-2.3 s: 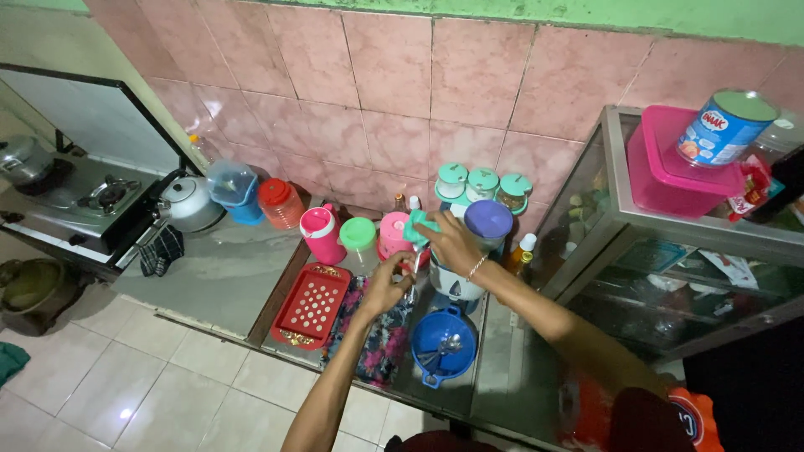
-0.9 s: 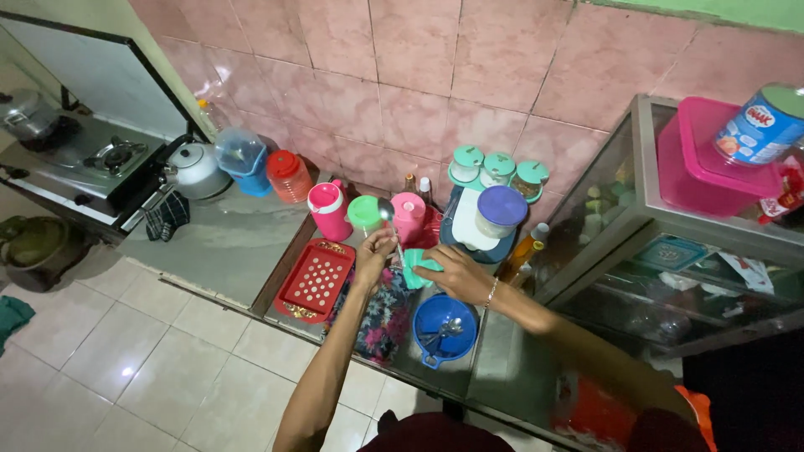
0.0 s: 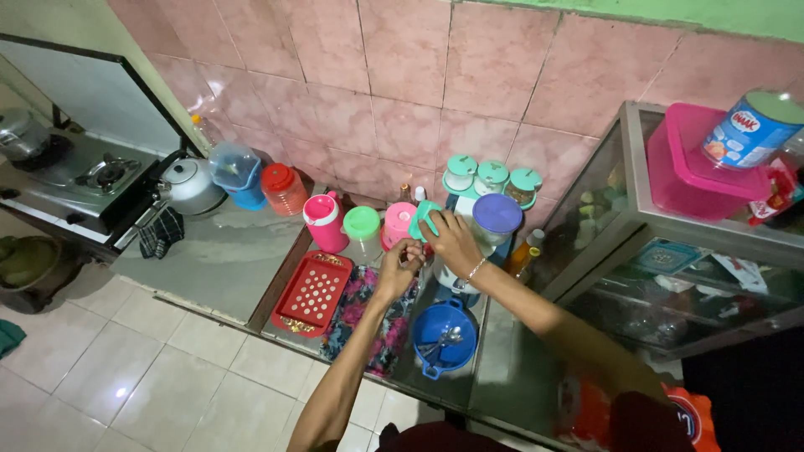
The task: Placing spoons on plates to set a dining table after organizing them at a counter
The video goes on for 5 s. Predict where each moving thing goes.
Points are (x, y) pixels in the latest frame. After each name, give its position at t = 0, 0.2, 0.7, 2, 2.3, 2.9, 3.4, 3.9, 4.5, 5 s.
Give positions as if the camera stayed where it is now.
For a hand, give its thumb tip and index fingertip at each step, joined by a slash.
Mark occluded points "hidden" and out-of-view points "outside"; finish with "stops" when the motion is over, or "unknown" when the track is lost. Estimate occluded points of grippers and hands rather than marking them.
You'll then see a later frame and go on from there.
metal spoon: (416, 260) (417, 242) (412, 262) (424, 258) (431, 240) (438, 271) (418, 240) (426, 253) (437, 264) (419, 246)
small mint green cloth: (423, 220) (414, 237) (418, 231) (439, 229) (442, 247) (454, 238) (453, 257) (460, 244) (445, 234) (448, 265)
left hand: (425, 257)/(424, 248) (414, 251)/(412, 234) (412, 255)/(413, 243) (430, 263)/(431, 251) (425, 262)/(432, 240) (444, 271)/(444, 253) (420, 255)/(415, 239) (428, 260)/(422, 247) (439, 271)/(438, 262) (418, 260)/(419, 245)
right hand: (431, 230)/(421, 225) (426, 252)/(413, 243) (429, 243)/(415, 235) (440, 243)/(432, 237) (445, 263)/(431, 253) (452, 247)/(441, 243) (456, 264)/(438, 259) (460, 254)/(444, 245) (449, 238)/(433, 229) (452, 273)/(435, 270)

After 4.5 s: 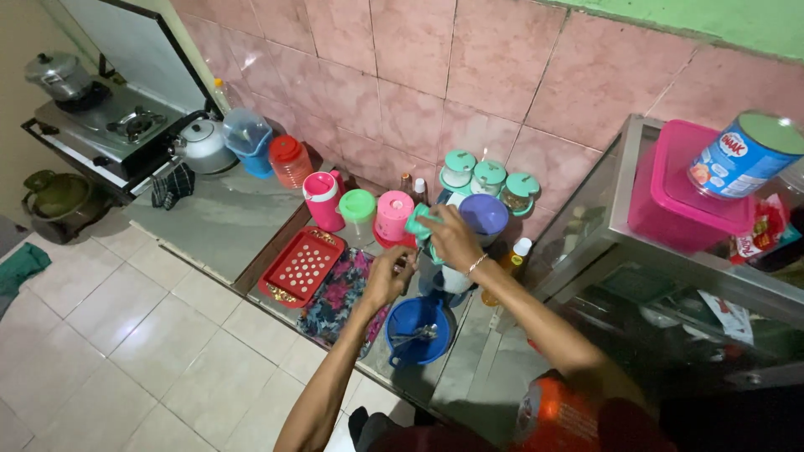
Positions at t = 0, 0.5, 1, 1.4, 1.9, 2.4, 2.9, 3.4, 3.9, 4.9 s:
metal spoon: (416, 257) (405, 237) (404, 240) (413, 255) (419, 260) (386, 244) (322, 274) (237, 316) (132, 394) outside
small mint green cloth: (421, 226) (416, 257) (425, 244) (420, 223) (472, 204) (490, 214) (490, 214) (490, 214) hidden hidden
left hand: (416, 265)/(417, 255) (402, 251)/(406, 235) (407, 248)/(404, 238) (417, 253)/(417, 246) (418, 257)/(416, 248) (394, 257)/(388, 245) (333, 282)/(316, 269) (243, 321)/(225, 313) (144, 402)/(122, 396) outside
right hand: (433, 233)/(418, 221) (429, 268)/(411, 262) (437, 252)/(419, 244) (426, 238)/(414, 230) (471, 221)/(470, 208) (407, 247)/(399, 239) (336, 287)/(329, 276) (259, 326)/(247, 313) (167, 394)/(145, 390) outside

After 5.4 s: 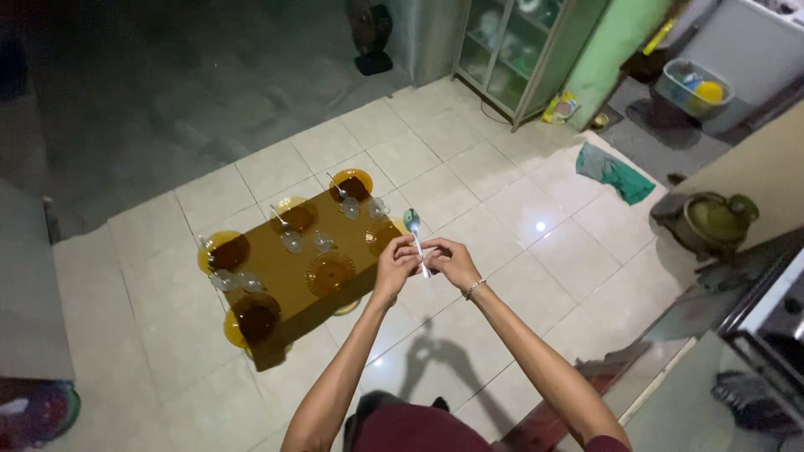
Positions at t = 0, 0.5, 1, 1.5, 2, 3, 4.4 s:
metal spoon: (418, 242) (429, 212) (424, 174) (418, 167) (414, 175) (397, 210) (407, 233)
left hand: (422, 258)/(413, 237) (435, 226)/(423, 207) (431, 186)/(418, 171) (424, 179)/(410, 166) (421, 185)/(408, 174) (400, 217)/(392, 207) (410, 237)/(407, 231)
right hand: (423, 264)/(419, 245) (437, 229)/(430, 214) (433, 186)/(425, 175) (430, 176)/(420, 168) (425, 183)/(414, 175) (404, 218)/(398, 210) (413, 239)/(409, 234)

